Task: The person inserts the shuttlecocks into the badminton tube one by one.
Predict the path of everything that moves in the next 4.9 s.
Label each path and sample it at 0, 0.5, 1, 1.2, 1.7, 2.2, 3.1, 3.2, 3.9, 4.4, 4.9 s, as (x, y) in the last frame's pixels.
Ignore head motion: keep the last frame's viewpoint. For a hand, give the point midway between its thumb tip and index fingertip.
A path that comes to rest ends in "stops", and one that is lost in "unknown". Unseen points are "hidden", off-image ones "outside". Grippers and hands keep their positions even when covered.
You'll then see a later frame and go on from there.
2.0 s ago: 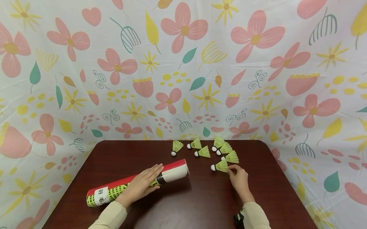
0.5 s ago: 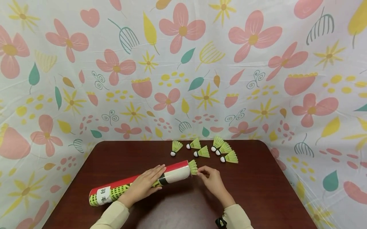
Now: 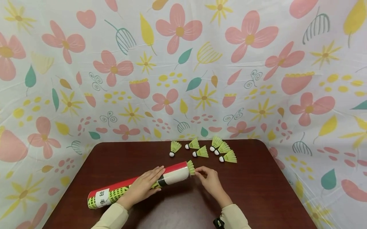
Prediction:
yellow shuttlecock: (229, 157) (229, 157) (229, 157) (229, 157) (229, 157) (227, 156) (227, 160) (227, 161) (220, 163) (211, 162) (203, 164)
right hand: (200, 173) (197, 174) (195, 175) (197, 175) (215, 167) (235, 158) (239, 164) (239, 164) (234, 165) (225, 164) (216, 166)

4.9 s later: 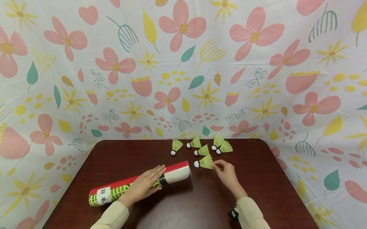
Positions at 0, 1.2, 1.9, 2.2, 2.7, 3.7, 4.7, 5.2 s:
yellow shuttlecock: (205, 163) (192, 168) hidden hidden hidden hidden hidden hidden
yellow shuttlecock: (225, 148) (225, 148) (225, 148) (225, 148) (225, 148) (224, 148) (220, 156) (212, 158)
right hand: (218, 165) (201, 171) (198, 174) (198, 174) (213, 163) (235, 151) (232, 158) (225, 162)

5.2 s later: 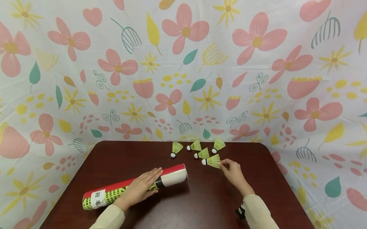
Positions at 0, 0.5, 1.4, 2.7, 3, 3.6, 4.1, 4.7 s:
yellow shuttlecock: (212, 162) (202, 167) (192, 170) hidden hidden hidden hidden hidden
right hand: (225, 165) (215, 170) (203, 174) (199, 176) (207, 166) (217, 156) (213, 158) (214, 160)

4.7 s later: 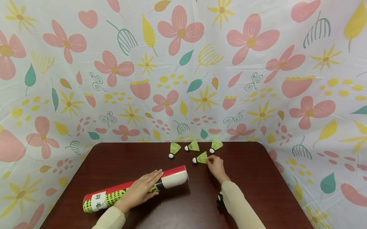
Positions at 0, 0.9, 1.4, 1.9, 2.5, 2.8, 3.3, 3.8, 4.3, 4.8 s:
yellow shuttlecock: (201, 158) (195, 161) (189, 166) (188, 169) (185, 169) (184, 170) hidden hidden hidden hidden
right hand: (211, 159) (208, 164) (200, 170) (197, 172) (194, 172) (192, 173) (190, 175) (196, 168) (215, 148) (224, 143)

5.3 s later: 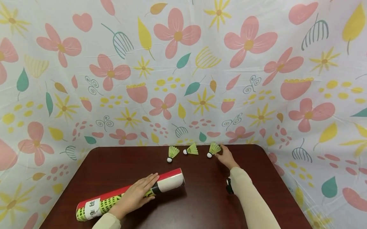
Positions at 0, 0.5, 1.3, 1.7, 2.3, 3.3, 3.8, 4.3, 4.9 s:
yellow shuttlecock: (214, 149) (211, 154) (205, 158) (200, 159) (193, 169) (186, 175) (185, 175) hidden hidden
right hand: (224, 149) (223, 155) (217, 157) (213, 159) (206, 169) (195, 175) (193, 177) (191, 179) (192, 176)

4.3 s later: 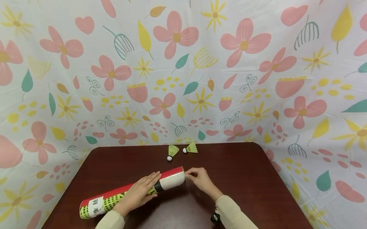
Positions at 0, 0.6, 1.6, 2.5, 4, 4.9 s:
yellow shuttlecock: (190, 148) (190, 148) (190, 148) (190, 151) (193, 158) (187, 168)
right hand: (190, 176) (192, 172) (203, 149) (199, 153) (205, 160) (200, 173)

